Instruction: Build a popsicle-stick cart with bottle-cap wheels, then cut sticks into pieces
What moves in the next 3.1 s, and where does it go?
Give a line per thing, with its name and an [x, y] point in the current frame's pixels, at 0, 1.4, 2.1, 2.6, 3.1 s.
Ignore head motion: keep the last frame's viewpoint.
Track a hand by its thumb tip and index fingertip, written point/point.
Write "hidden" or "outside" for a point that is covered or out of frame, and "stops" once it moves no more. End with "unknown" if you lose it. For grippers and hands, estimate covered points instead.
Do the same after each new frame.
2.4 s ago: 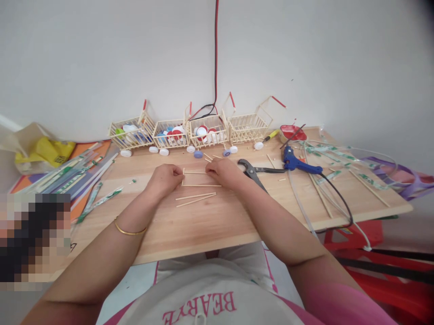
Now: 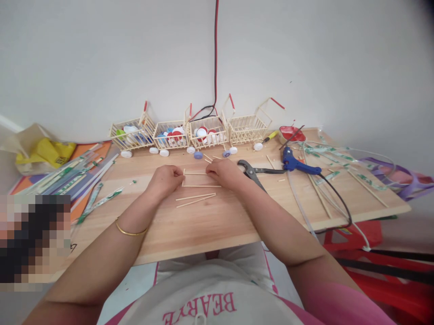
short wooden stick: [183, 177] [183, 177] [183, 177] [180, 166] hidden
left hand: [183, 178]/[183, 182] [182, 181]/[181, 183] [183, 178]/[181, 185] [180, 171]/[179, 175] [192, 176]/[194, 178]
right hand: [209, 173]/[209, 176] [207, 186]/[207, 186] [206, 185]/[206, 187] [214, 163]/[211, 166] [200, 175]/[197, 175]

